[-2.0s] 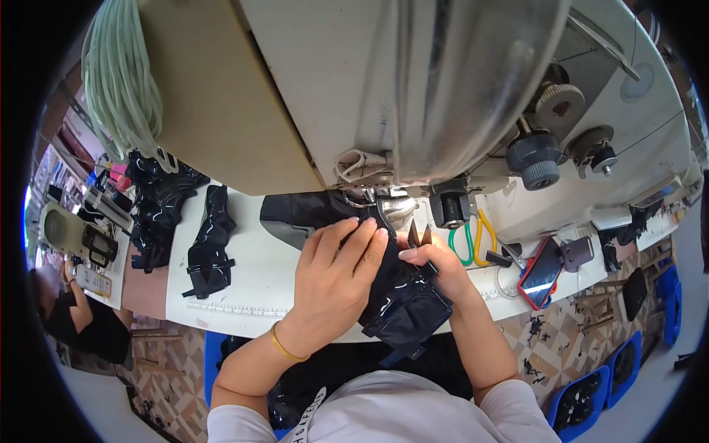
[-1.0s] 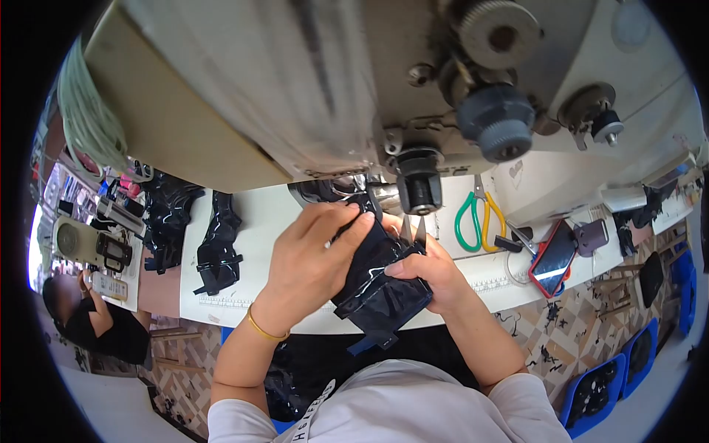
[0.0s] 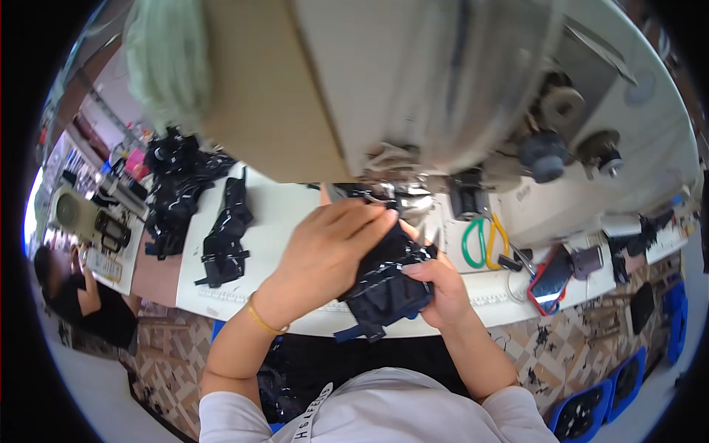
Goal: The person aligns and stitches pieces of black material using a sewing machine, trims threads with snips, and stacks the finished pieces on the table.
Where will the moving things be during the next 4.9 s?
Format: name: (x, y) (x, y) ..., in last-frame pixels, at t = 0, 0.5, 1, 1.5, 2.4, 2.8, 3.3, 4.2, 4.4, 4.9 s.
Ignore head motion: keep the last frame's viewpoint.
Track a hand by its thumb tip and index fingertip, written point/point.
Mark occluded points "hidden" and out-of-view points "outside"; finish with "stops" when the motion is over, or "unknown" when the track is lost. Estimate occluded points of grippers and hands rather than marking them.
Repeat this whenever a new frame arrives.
black shoe upper with navy straps: (382, 255) (394, 248) (393, 247) (393, 242) (385, 254) (380, 246) (372, 234) (383, 231) (367, 228) (373, 233)
metal thread snips: (428, 243) hidden hidden hidden (426, 244) (420, 249) (442, 236) (484, 212) (427, 282) (438, 263)
left hand: (363, 243)/(390, 216) (378, 249)/(375, 235) (380, 238)/(375, 232) (383, 229)/(378, 223) (358, 237)/(389, 214) (362, 229)/(388, 208) (341, 186)/(347, 165) (343, 147)/(344, 127) (370, 181)/(382, 160) (384, 207)/(389, 179)
right hand: (410, 270)/(390, 220) (440, 243)/(412, 227) (436, 229)/(406, 224) (428, 225)/(406, 214) (418, 260)/(391, 249) (400, 260)/(381, 249) (420, 240)/(398, 252) (445, 210)/(455, 196) (411, 278)/(417, 227) (454, 245)/(425, 211)

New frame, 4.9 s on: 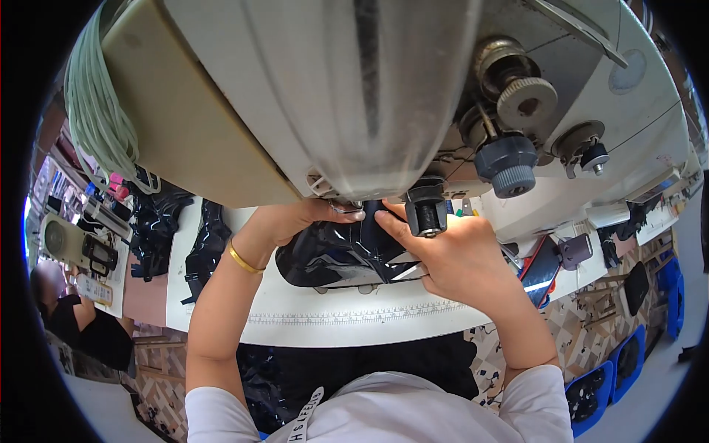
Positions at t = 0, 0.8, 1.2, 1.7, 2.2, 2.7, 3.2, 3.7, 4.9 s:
black shoe upper with navy straps: (343, 246) (348, 225) (362, 219) (371, 212) (371, 219) (379, 219) (386, 218) (411, 211) (386, 242)
metal thread snips: (413, 272) (425, 248) (426, 243) hidden hidden hidden hidden hidden hidden
left hand: (353, 218)/(358, 188) (391, 262)/(365, 236) (369, 268)/(382, 235) (370, 255)/(375, 225) (381, 287)/(394, 266) (387, 234)/(401, 235) (346, 233)/(364, 240) (352, 218)/(374, 230) (350, 218)/(349, 222)
right hand: (430, 251)/(395, 220) (430, 235)/(404, 208) (433, 231)/(404, 203) (423, 226)/(400, 199) (435, 175)/(433, 169) (439, 193)/(438, 183) (443, 188)/(435, 177) (448, 171)/(440, 180) (415, 239)/(428, 241)

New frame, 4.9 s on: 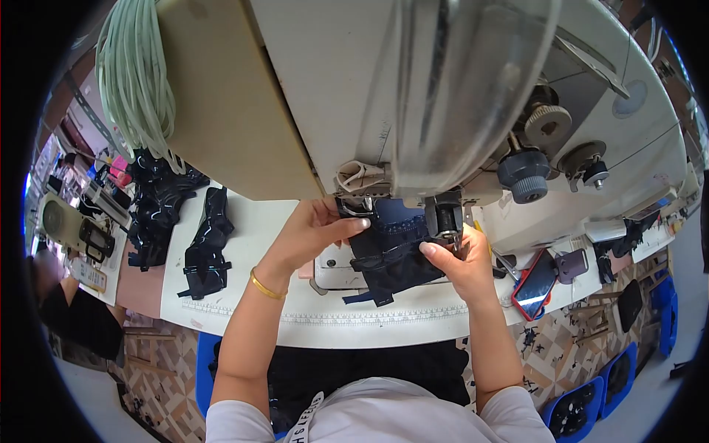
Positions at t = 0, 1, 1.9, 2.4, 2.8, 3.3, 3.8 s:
black shoe upper with navy straps: (393, 246) (379, 235) (377, 221) (379, 217) (377, 215) (366, 211) (343, 211)
metal thread snips: hidden hidden (439, 259) (432, 262) (416, 266) hidden hidden
left hand: (359, 220)/(358, 224) (361, 234)/(365, 191) (375, 257)/(376, 243) (362, 242)/(373, 235) (357, 235)/(361, 226) (350, 250)/(355, 234) unknown
right hand: (422, 244)/(434, 247) (397, 247)/(402, 246) (442, 246)/(431, 230) (437, 247)/(427, 231) (419, 248)/(404, 229) (411, 242)/(392, 227) (405, 236)/(393, 221)

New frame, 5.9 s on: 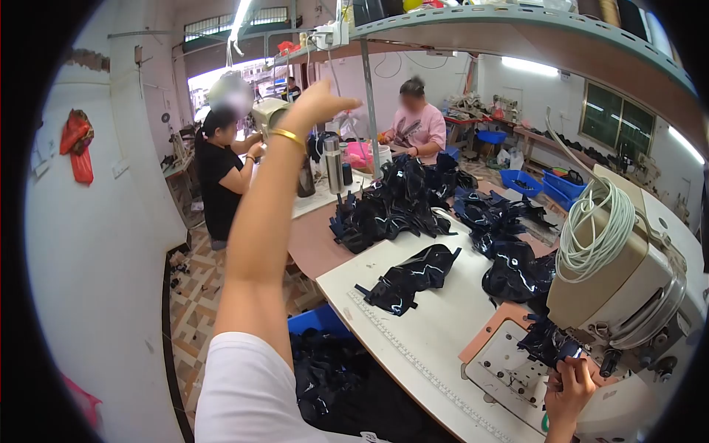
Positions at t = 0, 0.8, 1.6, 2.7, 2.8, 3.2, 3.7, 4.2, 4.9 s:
black shoe upper with navy straps: (551, 343) (553, 348) (553, 348) (553, 348) (553, 348) (553, 348) (562, 352) stops
metal thread snips: hidden (470, 424) (463, 435) (482, 436) (478, 436) (471, 442) (551, 395) (553, 391) (555, 387)
left hand: (363, 113)/(360, 108) outside/(452, 439) outside (254, 409)/(262, 425) outside outside (531, 363)/(549, 354) (534, 356)/(552, 353) (540, 347)/(550, 347)
right hand: (560, 377)/(563, 366) (457, 419)/(471, 395) (440, 442)/(457, 410) (468, 435)/(473, 422) (464, 436)/(469, 423) (460, 440)/(464, 432) (563, 389)/(564, 368) (562, 387)/(562, 369) (568, 380)/(563, 358)

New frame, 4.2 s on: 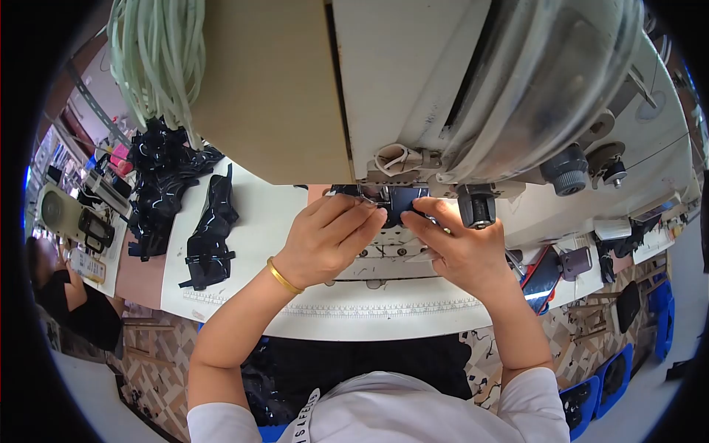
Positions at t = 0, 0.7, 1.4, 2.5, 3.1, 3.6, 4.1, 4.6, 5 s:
black shoe upper with navy straps: (397, 203) (394, 198) (330, 198) (330, 198) (330, 198) (385, 196) (396, 196) (374, 208) (373, 211)
metal thread snips: (426, 253) (426, 244) (510, 273) (496, 280) (487, 277) (468, 260) (448, 242) (426, 224) (438, 224)
left hand: (362, 231)/(379, 214) (362, 214)/(373, 207) unknown
right hand: (437, 240)/(413, 223) (440, 222)/(405, 207) (504, 260)/(499, 243) (494, 270)/(490, 260) (476, 270)/(473, 261) (447, 238)/(425, 211) (438, 224)/(406, 206) (441, 211)/(407, 190) (443, 211)/(436, 199)

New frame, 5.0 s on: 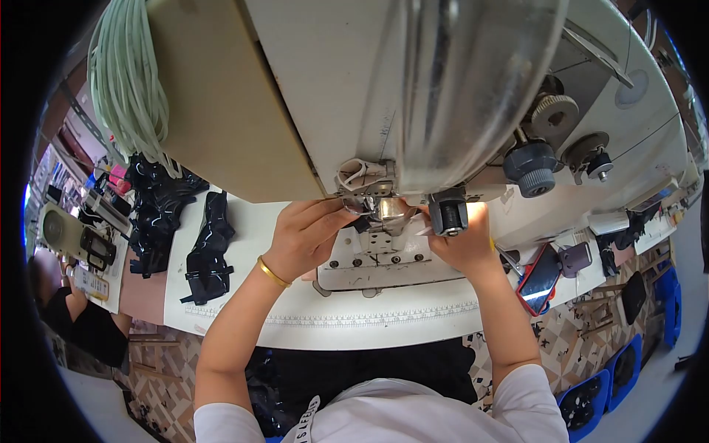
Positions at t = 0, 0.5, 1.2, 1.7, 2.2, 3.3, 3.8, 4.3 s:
black shoe upper with navy straps: (360, 221) (372, 222) (328, 215) (341, 221) (359, 229) (347, 217) (366, 222) (363, 221)
metal thread snips: (425, 230) hidden hidden hidden (428, 222) (411, 252) (451, 244) (448, 236)
left hand: (332, 222)/(351, 214) (346, 229)/(365, 216) (353, 243)/(371, 221) (344, 246)/(364, 226) (343, 251)/(365, 226) (353, 243)/(369, 225) (352, 231)/(364, 221) (339, 230)/(363, 221)
right hand: (430, 217)/(422, 206) (441, 220)/(431, 202) (437, 214)/(436, 208) (422, 218)/(421, 218) (413, 228)/(386, 207) (421, 226)/(387, 208) (446, 232)/(437, 208) (431, 224)/(430, 204)

